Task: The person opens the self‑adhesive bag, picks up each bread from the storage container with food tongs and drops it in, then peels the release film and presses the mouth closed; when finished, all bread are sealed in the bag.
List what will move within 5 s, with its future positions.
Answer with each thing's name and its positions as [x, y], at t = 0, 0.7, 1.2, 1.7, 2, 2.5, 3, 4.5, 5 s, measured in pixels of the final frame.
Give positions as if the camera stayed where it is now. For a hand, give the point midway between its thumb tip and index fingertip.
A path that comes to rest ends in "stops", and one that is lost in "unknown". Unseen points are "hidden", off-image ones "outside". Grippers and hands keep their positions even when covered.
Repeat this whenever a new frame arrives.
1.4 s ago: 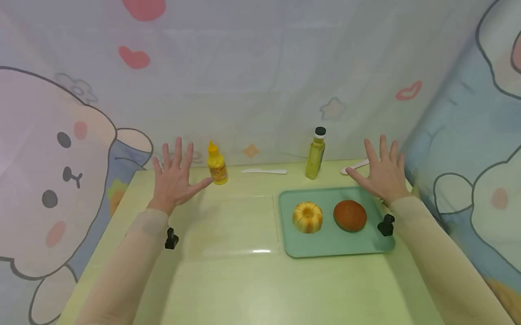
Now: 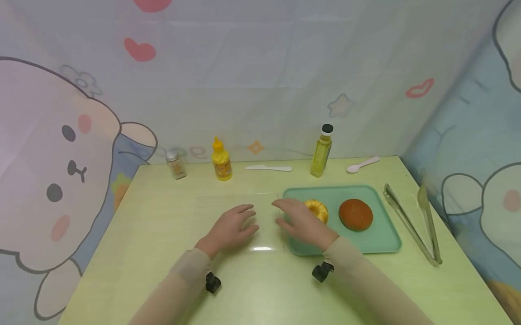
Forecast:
left hand: [256, 216] [258, 217] [255, 220] [251, 213] [249, 208] [247, 208] stops
right hand: [272, 209] [273, 221] [273, 223] [272, 223] [273, 223] [267, 225] [268, 226] [273, 212] [318, 205]

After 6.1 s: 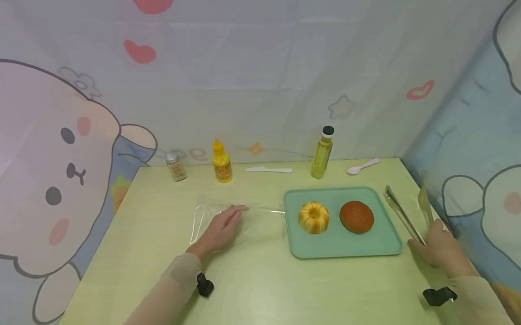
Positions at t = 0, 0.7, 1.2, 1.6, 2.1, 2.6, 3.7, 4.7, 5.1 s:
metal food tongs: [417, 221] [416, 212] [408, 205] [399, 217] [396, 226] [391, 228] [376, 213] [318, 210] [311, 212]
round brown bun: [357, 217] [357, 217] [357, 217] [357, 217] [357, 217] [357, 217] [340, 200] [285, 207] [278, 214]
right hand: [412, 228] [418, 214] [409, 208] [399, 218] [394, 226] [390, 228] [378, 214] [323, 208] [315, 210]

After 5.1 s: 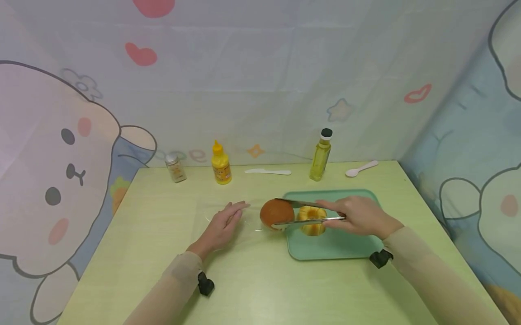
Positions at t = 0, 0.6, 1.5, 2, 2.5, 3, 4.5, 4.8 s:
metal food tongs: [309, 213] [297, 216] [279, 217] [269, 217] [263, 218] [262, 220] [313, 213] [328, 214]
round brown bun: [277, 215] [268, 220] [253, 220] [249, 220] hidden hidden [238, 224] [238, 224]
right hand: [314, 212] [303, 213] [286, 213] [277, 215] [269, 217] [270, 221] [317, 213] [331, 213]

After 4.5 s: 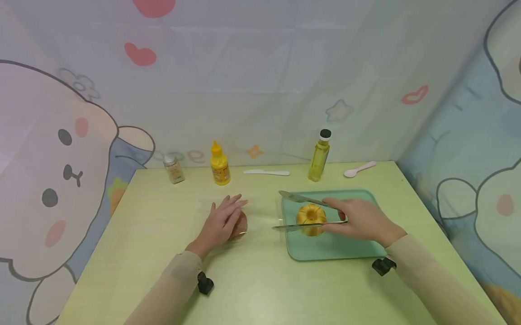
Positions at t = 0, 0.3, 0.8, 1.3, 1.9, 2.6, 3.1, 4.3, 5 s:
metal food tongs: [312, 213] [327, 214] [347, 223] [345, 224] [346, 222] [330, 213] [314, 216] [291, 218] [289, 220]
yellow fluted ring bread: [311, 219] [311, 219] [311, 219] [313, 218] [314, 215] [295, 207] [281, 215] [262, 221] [261, 221]
right hand: [317, 214] [330, 213] [349, 222] [347, 224] [350, 221] [336, 214] [320, 215] [297, 216] [294, 220]

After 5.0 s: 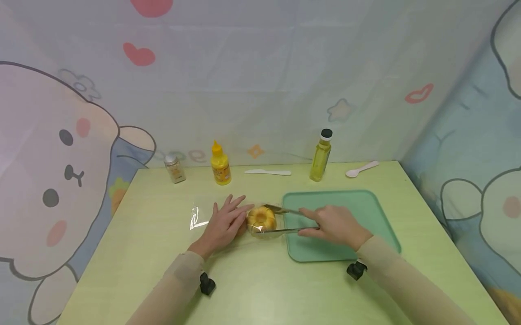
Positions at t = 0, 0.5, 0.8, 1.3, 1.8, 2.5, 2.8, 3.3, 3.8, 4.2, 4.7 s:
metal food tongs: [289, 220] [296, 220] [304, 218] [332, 211] [380, 202] [414, 215] [414, 218] [415, 221] [418, 230] stops
right hand: [295, 220] [301, 219] [310, 218] [339, 214] [382, 209] [414, 224] [414, 228] [413, 231] [375, 212] [314, 219] [274, 229]

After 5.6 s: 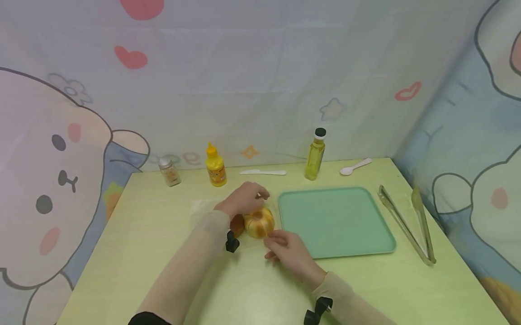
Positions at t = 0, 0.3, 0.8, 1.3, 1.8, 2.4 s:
clear self-adhesive plastic bag: [239, 224] [242, 228] [261, 219] [258, 203] [255, 198] [251, 202]
round brown bun: [235, 225] [235, 231] [259, 228] [258, 216] [253, 221] [248, 228]
yellow fluted ring bread: [259, 222] [261, 215] [265, 201] [256, 193] [264, 201] [260, 204]
left hand: [263, 196] [257, 189] [242, 186] [227, 185] [222, 184] [212, 173]
right hand: [264, 232] [271, 223] [288, 201] [285, 182] [285, 176] [286, 167]

